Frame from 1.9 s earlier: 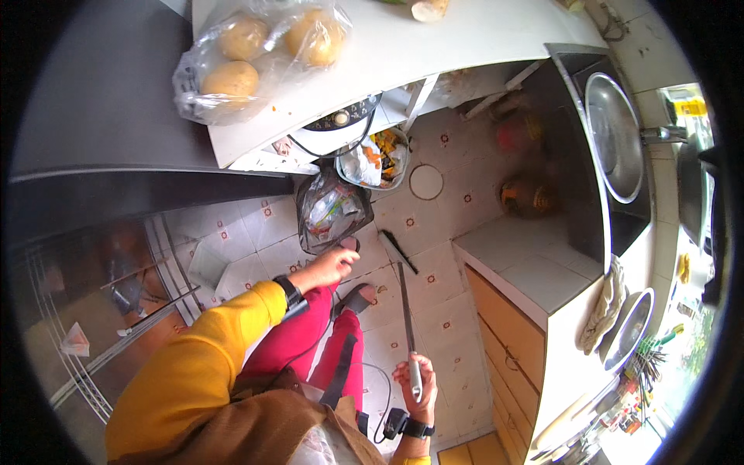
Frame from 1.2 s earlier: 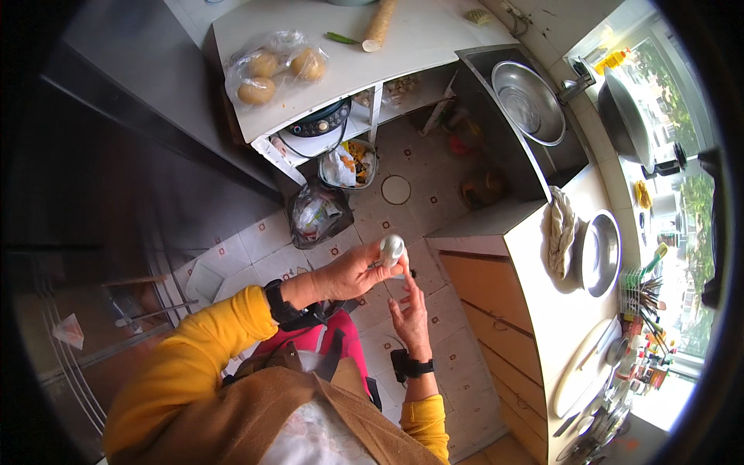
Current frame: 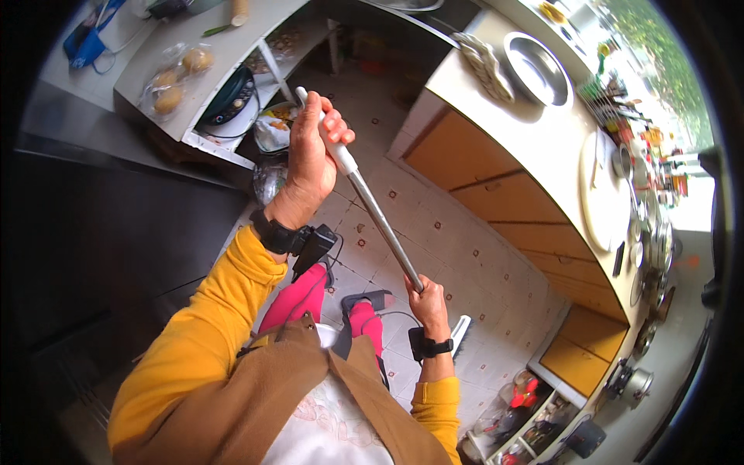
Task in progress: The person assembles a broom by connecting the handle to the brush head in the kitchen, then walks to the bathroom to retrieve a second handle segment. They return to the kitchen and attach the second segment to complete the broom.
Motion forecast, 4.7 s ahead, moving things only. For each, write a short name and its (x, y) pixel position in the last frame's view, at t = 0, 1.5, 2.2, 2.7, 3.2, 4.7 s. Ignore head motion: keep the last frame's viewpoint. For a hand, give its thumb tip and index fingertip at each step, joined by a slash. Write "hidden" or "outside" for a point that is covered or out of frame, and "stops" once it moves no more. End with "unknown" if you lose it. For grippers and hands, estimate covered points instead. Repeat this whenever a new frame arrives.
broom with metal pole and gray bristles: (401, 258) (543, 391) (540, 379) (564, 384) (576, 395) (585, 398)
white plastic handle grip with hanging loop: (327, 133) (605, 333) (616, 305) (591, 362) (616, 360) (610, 307)
left hand: (307, 90)/(323, 109) (626, 310)/(613, 324) (627, 288)/(625, 298) (592, 369)/(587, 371) (621, 364)/(615, 364) (609, 309)/(611, 305)
right hand: (409, 277)/(416, 285) (500, 392)/(492, 400) (533, 391)/(524, 399) (543, 391)/(534, 399) (544, 406)/(540, 408) (572, 399)/(570, 398)

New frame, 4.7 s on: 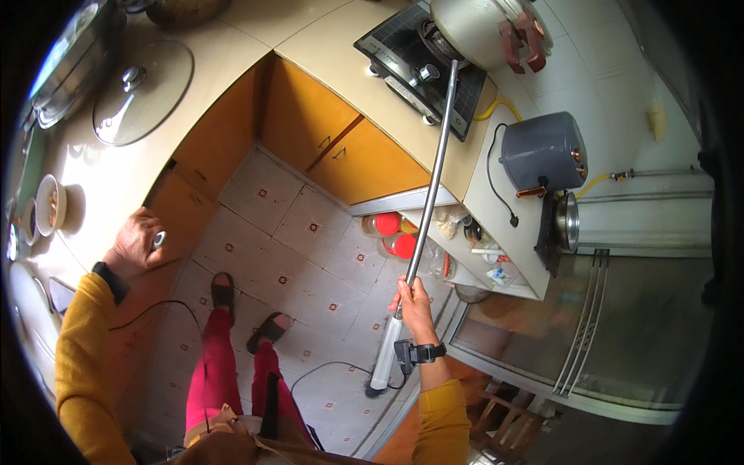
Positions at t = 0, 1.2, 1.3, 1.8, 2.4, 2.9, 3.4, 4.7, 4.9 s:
broom with metal pole and gray bristles: (427, 215) (433, 180) (432, 176) (428, 164) (426, 163) (434, 163) (437, 154) (437, 160) (431, 163)
right hand: (400, 283)/(398, 282) (420, 217)/(415, 222) (420, 211)/(416, 217) (422, 197)/(416, 207) (430, 197)/(415, 206) (432, 202)/(426, 209) (436, 203)/(434, 213) (422, 204)/(420, 214) (413, 204)/(412, 215)

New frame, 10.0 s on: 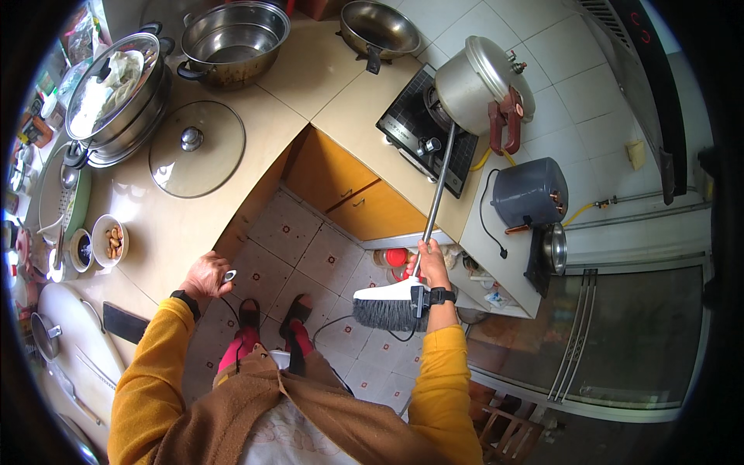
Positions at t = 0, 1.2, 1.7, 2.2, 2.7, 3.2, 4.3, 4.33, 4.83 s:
right hand: (420, 241)/(420, 244) (419, 237)/(421, 236) (421, 232)/(416, 237) (421, 233)/(415, 239) (420, 229)/(414, 237) (419, 226)/(420, 231) (424, 229)/(416, 240) stops

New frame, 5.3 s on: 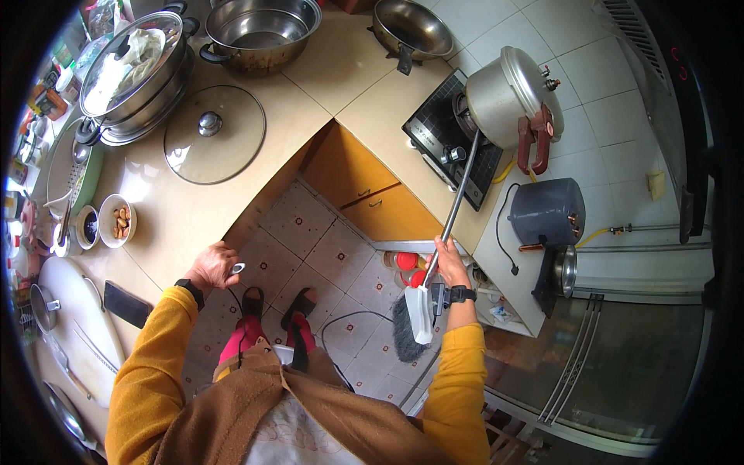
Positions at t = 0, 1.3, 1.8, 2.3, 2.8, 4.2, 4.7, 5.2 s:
broom with metal pole and gray bristles: (455, 210) (451, 214) (448, 213) (445, 213) (442, 216) (463, 208) (464, 207) (469, 203)
white plastic handle grip with hanging loop: (236, 269) (236, 269) (236, 269) (236, 270) (240, 251) (451, 228) (452, 227) (458, 227)
left hand: (234, 275)/(231, 268) (234, 277)/(231, 268) (234, 276)/(230, 269) (234, 277)/(230, 269) (244, 260)/(245, 260) (460, 236)/(455, 237) (459, 232)/(457, 235) (467, 234)/(462, 235)
right hand: (436, 237)/(435, 242) (436, 238)/(434, 244) (433, 237)/(430, 244) (431, 234)/(427, 240) (428, 236)/(424, 241) (449, 257)/(441, 259) (448, 255)/(442, 260) (453, 259)/(449, 260)

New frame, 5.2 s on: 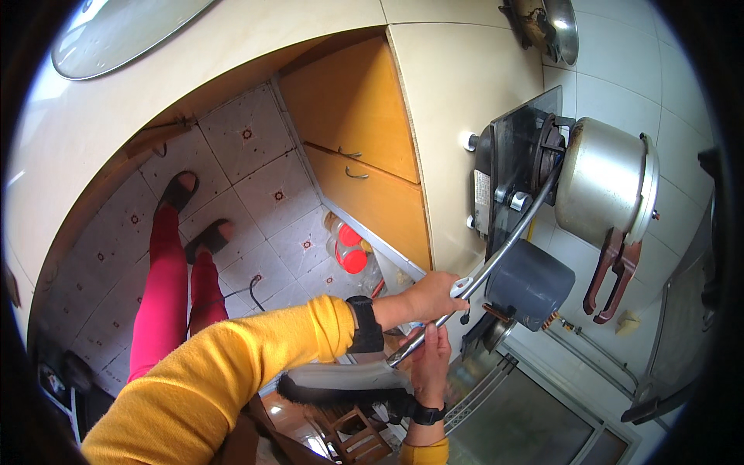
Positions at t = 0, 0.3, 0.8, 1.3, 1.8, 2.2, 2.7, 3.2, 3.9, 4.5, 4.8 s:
broom with metal pole and gray bristles: (491, 266) (489, 268) (488, 270) (486, 271) (490, 269) (482, 265) (473, 257) (450, 267) (410, 310) (372, 311) (370, 310)
white plastic handle grip with hanging loop: (459, 287) (461, 292) (458, 294) (460, 293) (463, 292) (454, 281) (432, 275) (394, 248) (548, 176) (572, 146) (566, 139)
left hand: (467, 306)/(456, 297) (467, 306)/(456, 302) (465, 308)/(454, 305) (468, 310)/(457, 299) (467, 308)/(458, 298) (461, 299)/(458, 296) (440, 294)/(436, 281) (410, 258)/(405, 253) (593, 142)/(579, 138) (614, 107)/(609, 111) (612, 104)/(599, 104)
right hand: (433, 326)/(424, 321) (442, 330)/(427, 325) (438, 333)/(422, 331) (436, 332)/(423, 330) (436, 331)/(422, 329) (468, 314)/(442, 303) (469, 256)/(454, 251) (442, 273)/(428, 266) (374, 348)/(362, 348) (348, 365)/(344, 363) (350, 364)/(346, 362)

